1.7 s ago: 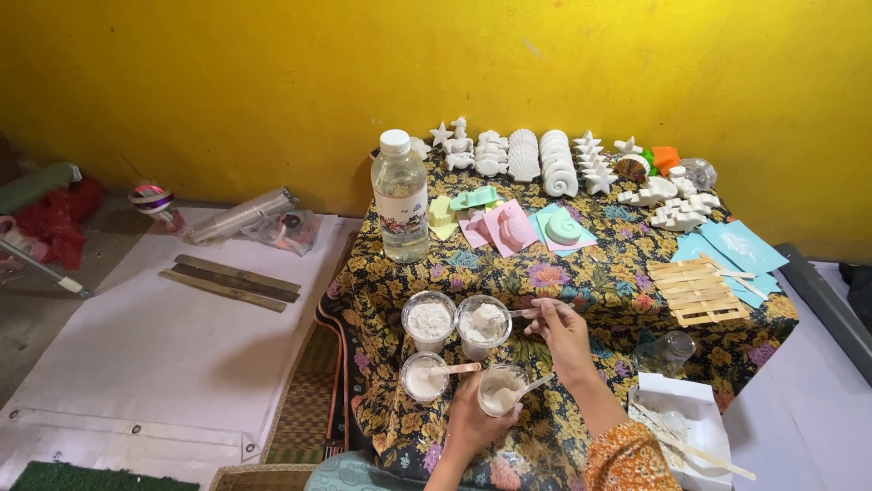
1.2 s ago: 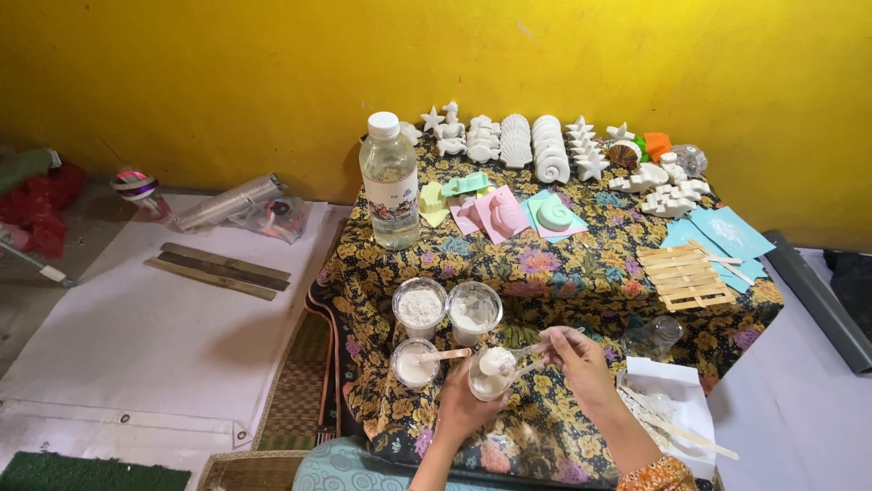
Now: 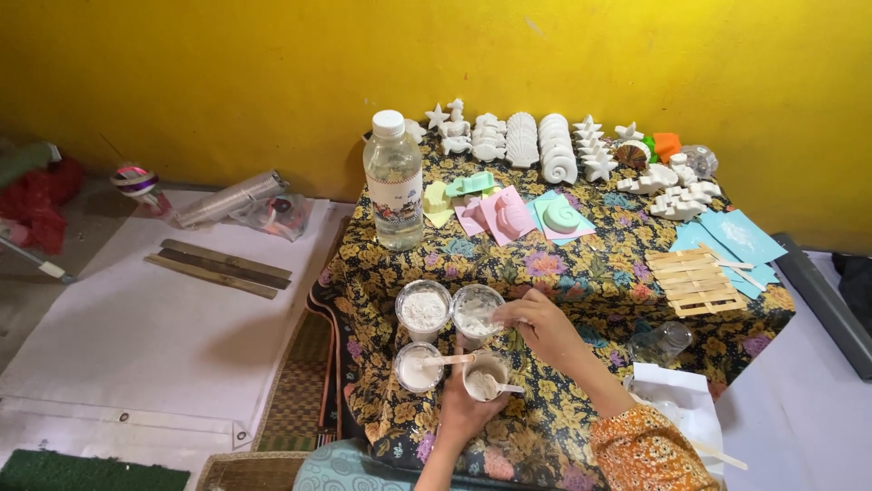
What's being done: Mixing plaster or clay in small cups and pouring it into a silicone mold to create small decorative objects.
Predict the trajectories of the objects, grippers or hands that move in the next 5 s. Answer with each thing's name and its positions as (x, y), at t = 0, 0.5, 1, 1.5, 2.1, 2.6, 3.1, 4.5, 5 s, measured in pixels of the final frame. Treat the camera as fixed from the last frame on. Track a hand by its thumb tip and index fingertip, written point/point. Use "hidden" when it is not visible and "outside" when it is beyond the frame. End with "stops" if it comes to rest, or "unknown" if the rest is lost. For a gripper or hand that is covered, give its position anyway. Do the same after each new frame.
clear plastic spoon: (488, 321) (483, 317) (492, 319) (501, 314) (500, 313) (500, 312) (502, 312) (521, 371) (489, 317)
left hand: (510, 395)/(455, 336) (512, 396)/(463, 341) (511, 395)/(497, 369) (509, 400)/(472, 356) (510, 399)/(496, 369) (510, 399)/(498, 371) (512, 397)/(503, 372) (512, 407)/(495, 370) (515, 402)/(503, 380)
right hand: (516, 322)/(493, 320) (496, 313)/(486, 318) (511, 300)/(500, 306) (531, 301)/(518, 298) (531, 303)/(519, 299) (531, 303)/(519, 299) (532, 303)/(521, 298) (556, 376)/(536, 369) (498, 313)/(490, 310)

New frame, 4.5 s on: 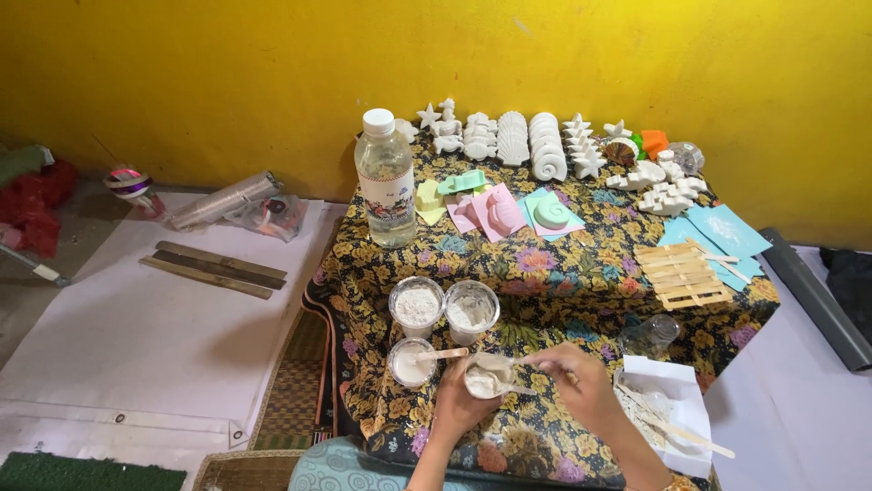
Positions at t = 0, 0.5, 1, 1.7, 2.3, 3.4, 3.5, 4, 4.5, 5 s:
clear plastic spoon: (512, 361) (481, 310) (490, 303) (507, 378) (482, 308) (506, 368) (521, 343) (476, 308) hidden hidden
clear water bottle with white cap: (387, 181) (387, 181) (387, 181) (387, 181) (387, 181) (387, 181) (387, 181) (387, 181) (388, 181) (405, 163)
right hand: (546, 366)/(526, 360) (490, 306)/(482, 304) (520, 291)/(509, 291) (536, 385)/(521, 375) (490, 303)/(484, 299) (543, 368)/(524, 364) (551, 341)/(534, 340) (485, 299)/(487, 283) (363, 202)/(412, 141) (381, 189)/(415, 131)

